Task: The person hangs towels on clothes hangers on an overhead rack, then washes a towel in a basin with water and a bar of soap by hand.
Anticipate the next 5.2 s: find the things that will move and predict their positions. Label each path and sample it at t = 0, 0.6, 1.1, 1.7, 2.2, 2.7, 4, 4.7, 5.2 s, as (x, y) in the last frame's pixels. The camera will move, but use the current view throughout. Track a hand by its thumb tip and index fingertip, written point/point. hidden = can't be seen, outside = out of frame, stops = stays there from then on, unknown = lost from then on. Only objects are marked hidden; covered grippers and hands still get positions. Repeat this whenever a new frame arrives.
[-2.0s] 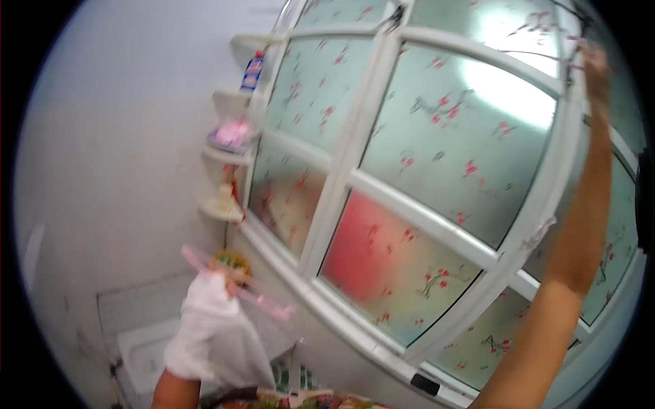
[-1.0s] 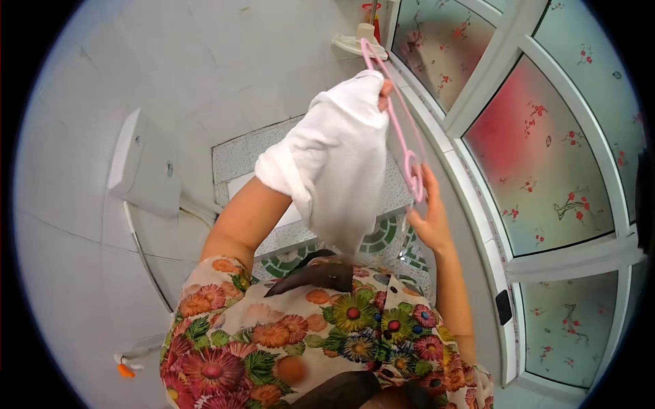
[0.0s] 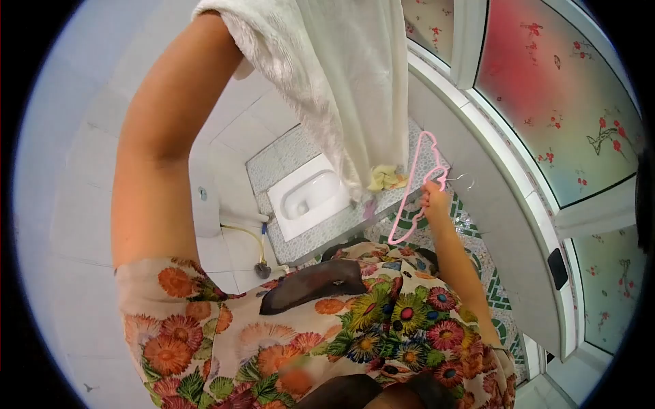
white towel: (343, 77) (384, 71) (388, 69) (403, 105) (471, 89) (494, 149) (487, 115) (476, 117) (515, 180)
pink clothes hanger: (430, 179) (449, 168) (449, 122) (450, 22) (484, 11) (554, 65) (520, 24) (482, 18) (549, 124)
purple cloth: hidden (326, 91) (323, 83) (325, 189) (398, 135) (425, 92) (433, 63) (402, 64) (461, 98)
left hand: outside outside outside (395, 170)/(392, 166) (430, 71)/(428, 65) (469, 40)/(465, 42) (504, 1)/outside outside (473, 30)/(468, 35)
right hand: (426, 181)/(426, 184) (445, 163)/(448, 165) (451, 123)/(455, 128) (449, 32)/(443, 34) (490, 23)/(489, 33) (557, 83)/(547, 84) (533, 107)/(548, 107) (577, 97)/(586, 89) (566, 179)/(560, 182)

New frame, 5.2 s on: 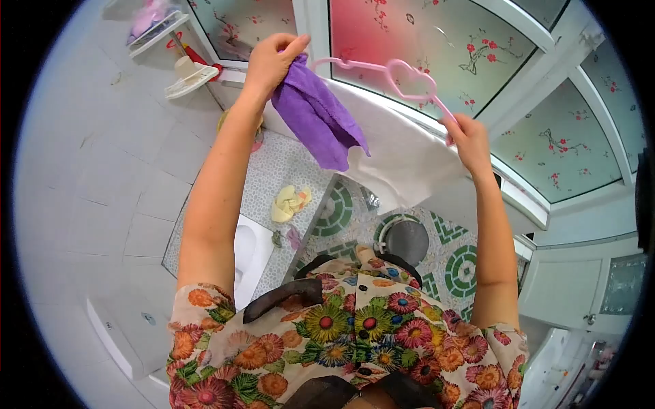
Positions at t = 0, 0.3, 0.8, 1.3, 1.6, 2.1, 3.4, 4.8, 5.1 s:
white towel: (401, 148) (452, 183) (463, 222) (468, 167) (495, 94) (455, 92) outside hidden hidden
pink clothes hanger: (409, 84) (485, 159) (501, 226) (531, 123) (570, 15) outside hidden hidden hidden
purple cloth: (317, 115) (338, 135) (425, 129) stops
left hand: (307, 41)/(303, 47) (358, 89)/(351, 97) (402, 82)/(397, 84) (428, 146)/(429, 141) (414, 133)/(413, 136) (384, 140)/(387, 133) unknown
right hand: (447, 120)/(442, 125) (501, 198)/(497, 199) (501, 266)/(500, 263) (541, 184)/(534, 181) (604, 85)/(592, 84) (570, 37)/(564, 40) unknown

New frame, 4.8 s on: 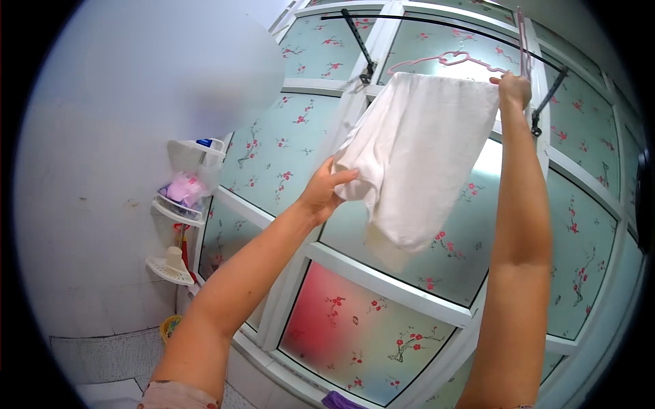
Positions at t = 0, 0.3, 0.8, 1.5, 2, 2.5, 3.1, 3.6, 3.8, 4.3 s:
white towel: (425, 158) (407, 148) (450, 141) (470, 280) (496, 210) (490, 178) (504, 205) (513, 202) (511, 203) (430, 252)
pink clothes hanger: (454, 59) (443, 58) (479, 52) (499, 69) (515, 84) (511, 72) (535, 92) (534, 87) (515, 78) (435, 126)
left hand: (357, 169)/(353, 155) (358, 154)/(354, 140) (395, 152)/(393, 133) (394, 259)/(399, 249) (407, 234)/(413, 216) (423, 194)/(427, 185) (419, 234)/(426, 229) (405, 250)/(410, 249) (385, 246)/(388, 247) (311, 192)/(322, 189)
right hand: (508, 69)/(503, 79) (492, 73)/(482, 81) (527, 64)/(521, 72) (525, 126)/(527, 134) (566, 88)/(560, 96) (559, 80)/(554, 88) (587, 114)/(582, 121) (589, 110)/(584, 117) (571, 79)/(567, 87) (515, 152)/(507, 160)

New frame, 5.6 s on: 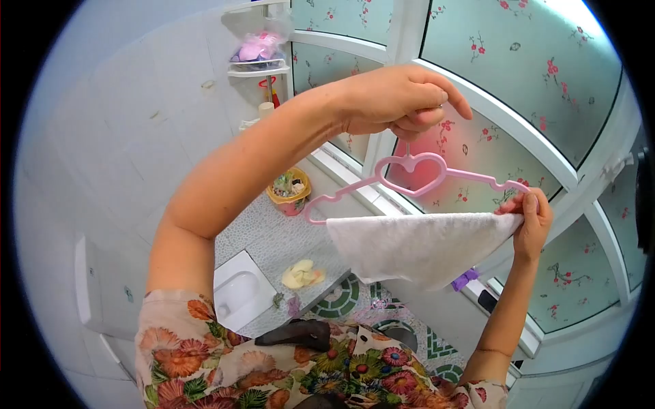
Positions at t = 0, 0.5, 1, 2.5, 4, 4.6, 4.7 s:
white towel: (420, 245) (436, 269) (417, 252) (396, 277) (404, 264) (437, 240) (483, 207)
pink clothes hanger: (410, 176) (428, 197) (425, 183) (392, 198) (412, 180) (469, 119) (528, 62)
left hand: (447, 103)/(466, 121) (460, 117)/(471, 142) (431, 68)/(469, 100) (438, 58)/(434, 116) (402, 22)/(482, 74) outside/(451, 3) outside
right hand: (531, 191)/(517, 198) (540, 203)/(527, 212) (528, 218)/(513, 227) (520, 218)/(504, 227) (534, 225)/(515, 232) (590, 190)/(574, 197) (634, 161)/(621, 165)

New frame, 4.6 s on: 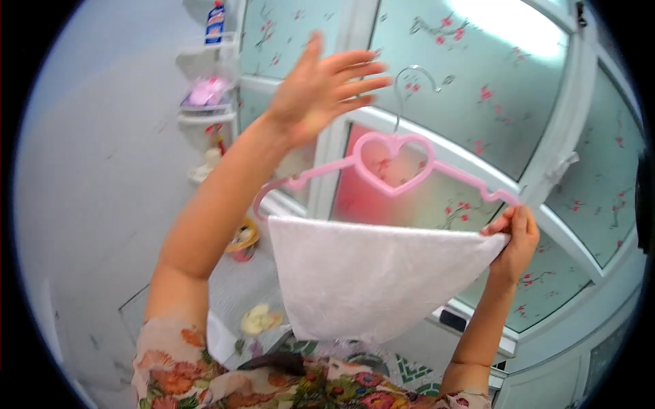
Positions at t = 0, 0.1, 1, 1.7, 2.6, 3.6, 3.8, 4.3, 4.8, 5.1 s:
white towel: (374, 276) (414, 241) (502, 16) (540, 52) (560, 69) (567, 80) (565, 76) (532, 44) (479, 14) outside
pink clothes hanger: (394, 164) (451, 101) hidden hidden hidden hidden hidden hidden hidden hidden
left hand: (318, 36)/(374, 58) (296, 39)/(345, 54) (328, 179)/(345, 184) (318, 244)/(330, 250) (291, 304)/(304, 312) (306, 299)/(316, 307) (309, 294)/(319, 302) (301, 280)/(313, 288) (298, 259)/(310, 252) (321, 199)/(334, 194)
right hand: (522, 205)/(506, 215) (570, 166)/(555, 174) unknown

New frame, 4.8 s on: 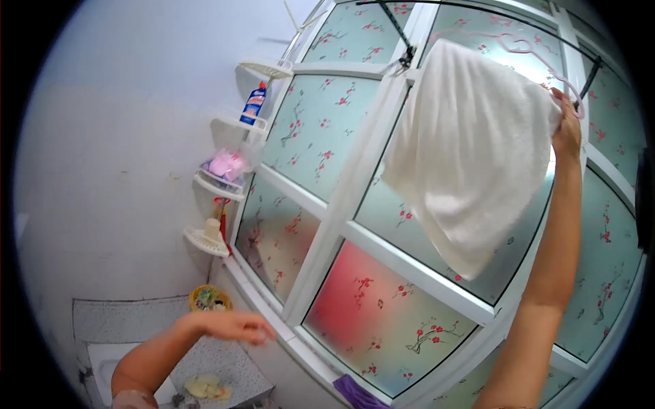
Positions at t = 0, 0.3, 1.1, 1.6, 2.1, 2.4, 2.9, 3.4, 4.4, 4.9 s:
white towel: (471, 148) (461, 130) (395, 201) (251, 340) (199, 329) (187, 316) (191, 355) (206, 366) (220, 385) (252, 389)
pink clothes hanger: (515, 45) (498, 31) (412, 73) (274, 248) (235, 283) (235, 290) (233, 325) (249, 344) (262, 364) (277, 355)
left hand: (261, 340)/(274, 339) (293, 297)/(305, 296) (267, 269)/(277, 255) (268, 214)/(261, 198) (241, 265)/(244, 264) (242, 278)/(244, 273) (241, 295)/(243, 292) (260, 307)/(259, 308) (282, 329)/(281, 327) (293, 323)/(283, 323)
right hand: (565, 96)/(552, 88) (551, 62)/(538, 57) (497, 120)/(480, 122) (367, 308)/(349, 315) (331, 308)/(328, 301) (263, 249)/(265, 274) (275, 240)/(274, 289) (306, 271)/(290, 306) (319, 280)/(305, 334) (321, 285)/(294, 312)

